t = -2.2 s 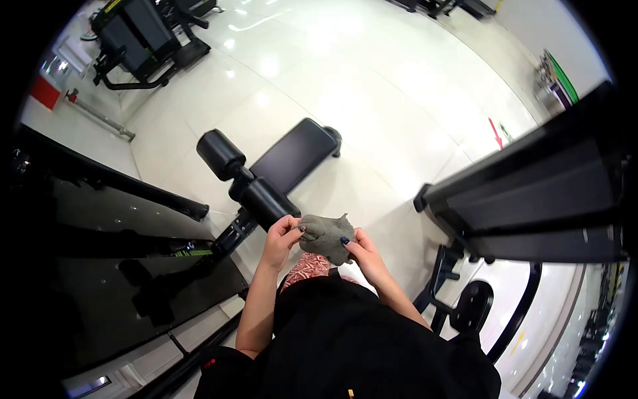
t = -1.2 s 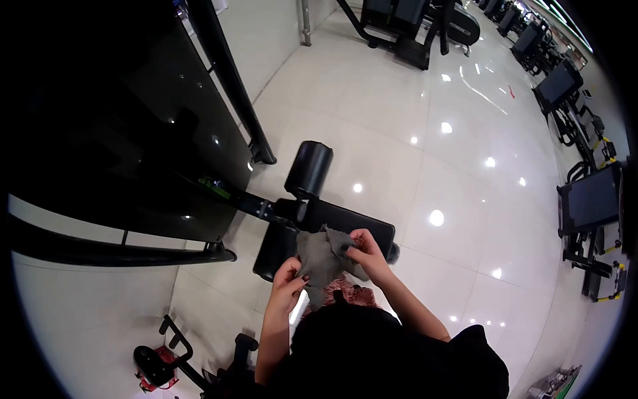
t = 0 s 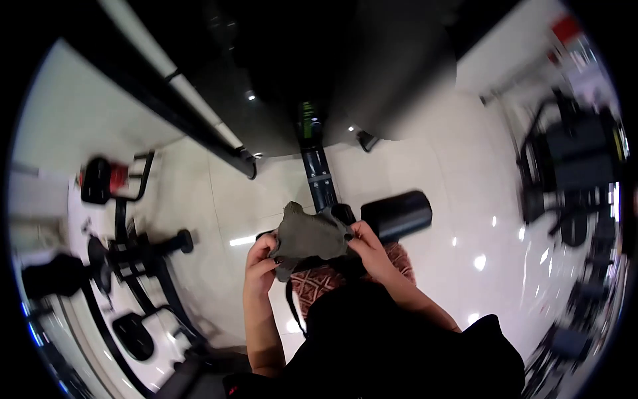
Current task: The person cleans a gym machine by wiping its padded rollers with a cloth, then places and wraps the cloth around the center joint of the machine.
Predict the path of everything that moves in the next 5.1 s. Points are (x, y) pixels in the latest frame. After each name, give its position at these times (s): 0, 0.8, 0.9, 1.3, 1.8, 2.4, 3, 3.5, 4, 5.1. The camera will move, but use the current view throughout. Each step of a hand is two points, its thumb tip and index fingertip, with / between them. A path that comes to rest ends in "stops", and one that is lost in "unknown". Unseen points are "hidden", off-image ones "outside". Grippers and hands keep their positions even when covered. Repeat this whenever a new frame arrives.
grey cleaning cloth: (309, 236) (329, 260) (328, 265) (331, 296) (308, 258) (313, 251) (307, 245) (301, 247) (300, 245) (302, 251)
left hand: (277, 263)/(273, 253) (310, 285)/(307, 276) (310, 291)/(307, 283) (299, 323)/(298, 314) (287, 263)/(275, 252) (302, 244)/(296, 233) (304, 247)/(296, 235) (275, 268)/(263, 259) (257, 252)/(250, 244) (256, 247)/(249, 244)
right hand: (347, 240)/(347, 236) (353, 240)/(349, 234) (355, 247)/(350, 240) (361, 270)/(355, 260) (322, 241)/(315, 228) (310, 240)/(305, 228) (313, 243)/(307, 230) (315, 262)/(307, 248) (307, 265)/(295, 243) (311, 258)/(299, 251)

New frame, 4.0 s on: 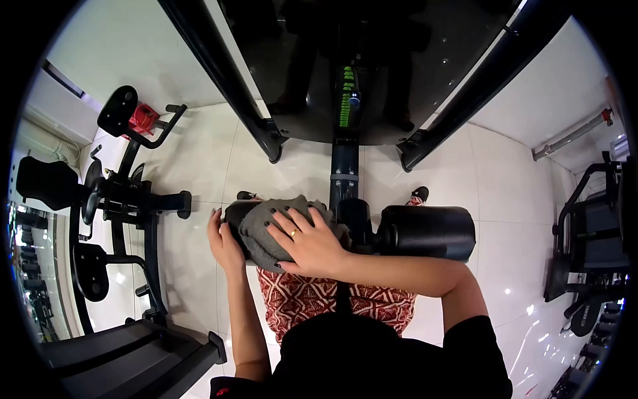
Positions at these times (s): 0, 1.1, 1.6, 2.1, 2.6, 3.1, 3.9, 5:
grey cleaning cloth: (282, 229) (280, 236) (303, 233) (311, 233) (309, 222) (299, 212) (314, 228) (313, 229)
left hand: (227, 222)/(225, 210) (227, 214)/(224, 209) (264, 210)/(263, 198) (259, 213)/(254, 195) (261, 233)/(255, 210) (275, 187)/(273, 183) (267, 255)/(254, 232) (262, 238)/(251, 212)
right hand: (283, 261)/(275, 223) (289, 251)/(275, 234) (295, 210)/(281, 194) (295, 213)/(288, 195) (293, 221)/(283, 181) (301, 217)/(284, 205) (299, 210)/(286, 199) (296, 214)/(287, 201)

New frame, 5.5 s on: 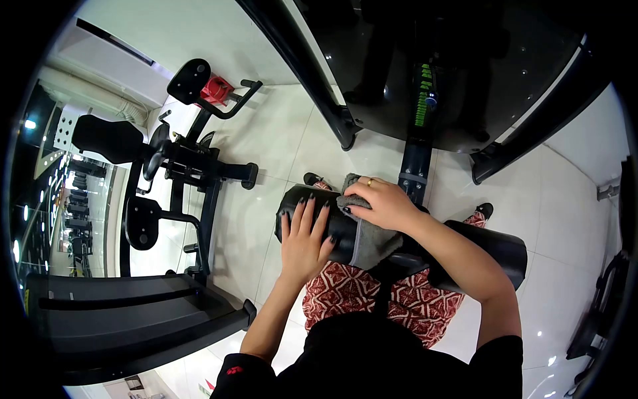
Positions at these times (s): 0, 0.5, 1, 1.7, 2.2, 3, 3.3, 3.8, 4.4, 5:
grey cleaning cloth: (368, 229) (367, 229) (367, 231) (369, 230) (371, 227) (331, 227) (311, 216) (320, 222) (360, 226) (372, 215)
left hand: (331, 238)/(324, 208) (318, 234)/(314, 206) (325, 248)/(320, 221) (327, 207)/(322, 189) (305, 274)/(296, 248) (306, 240)/(290, 220) (287, 232)/(273, 213) (279, 215)/(282, 202) (280, 216)/(281, 202) (283, 201)/(285, 193)
right hand: (353, 210)/(349, 194) (353, 205)/(352, 192) (354, 213)/(350, 197) (355, 213)/(350, 197) (360, 204)/(355, 188) (311, 212)/(305, 193) (299, 219)/(290, 197) (307, 220)/(296, 201) (357, 203)/(353, 183) (367, 200)/(362, 185)

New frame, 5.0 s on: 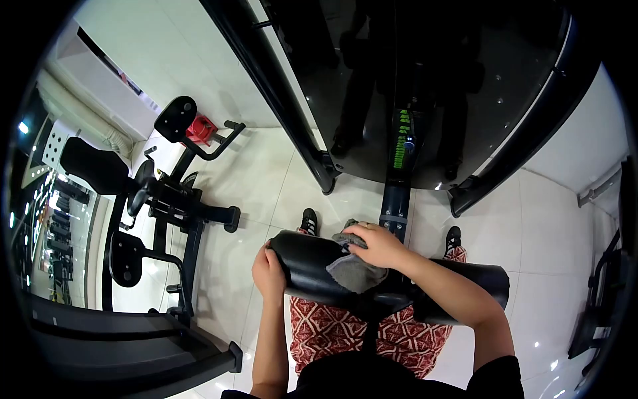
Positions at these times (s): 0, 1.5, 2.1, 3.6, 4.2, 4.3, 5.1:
left hand: (269, 250)/(271, 241) (281, 280)/(266, 265) (281, 260)/(270, 256) (269, 244)/(266, 258) (277, 290)/(274, 268) (275, 286)/(273, 268) (274, 282)/(259, 264)

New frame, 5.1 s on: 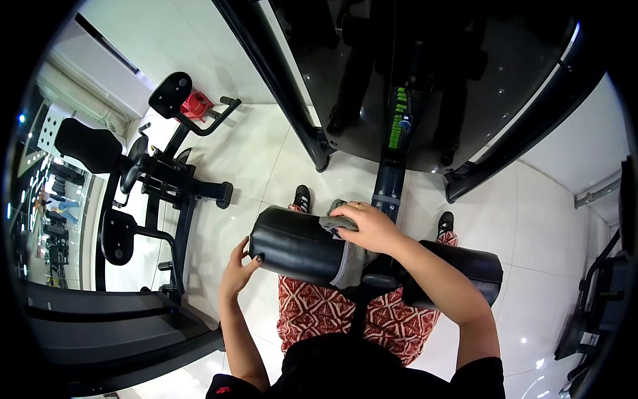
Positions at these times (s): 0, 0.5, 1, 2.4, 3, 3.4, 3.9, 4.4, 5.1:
grey cleaning cloth: (349, 250) (347, 248) (347, 247) (348, 248) (345, 249) (312, 242) (283, 242) stops
black padded roller: (303, 247) (301, 247) (299, 246) (299, 245) (292, 250) (284, 248) (284, 249) (273, 253) (278, 253)
left hand: (261, 258)/(247, 239) (246, 250)/(244, 221) (306, 287)/(301, 261) (333, 299)/(327, 270) (331, 305)/(323, 276) (259, 243)/(238, 228) (270, 265)/(250, 248) (284, 278)/(266, 251) (282, 292)/(266, 264)
right hand: (339, 232)/(334, 215) (342, 231)/(335, 216) (340, 230)/(334, 214) (340, 229)/(335, 214) (340, 233)/(333, 217) (302, 236)/(289, 216) (268, 221)/(260, 206) (266, 223)/(256, 208) (272, 222)/(264, 208)

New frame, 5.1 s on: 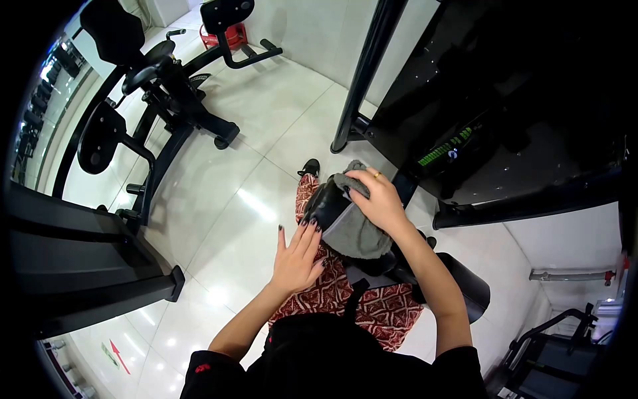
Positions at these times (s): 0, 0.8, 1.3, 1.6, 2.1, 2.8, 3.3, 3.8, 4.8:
grey cleaning cloth: (355, 219) (351, 221) (358, 224) (354, 219) (350, 219) (353, 213) (359, 221) (373, 225) (405, 258)
black padded roller: (342, 223) (342, 227) (344, 225) (344, 225) (345, 226) (346, 223) (349, 220) (355, 220) (377, 227)
left hand: (320, 263)/(316, 230) (327, 262)/(325, 231) (324, 267)/(323, 235) (333, 253)/(332, 222) (332, 259)/(327, 226) (334, 251)/(332, 219) (320, 257)/(324, 226) (332, 248)/(340, 220) (383, 246)/(387, 218)
right hand: (353, 192)/(350, 175) (344, 208)/(339, 187) (352, 210)/(348, 190) (345, 198)/(341, 179) (338, 207)/(333, 186) (341, 189)/(340, 170) (352, 204)/(350, 184) (379, 205)/(380, 187) (385, 277)/(409, 254)

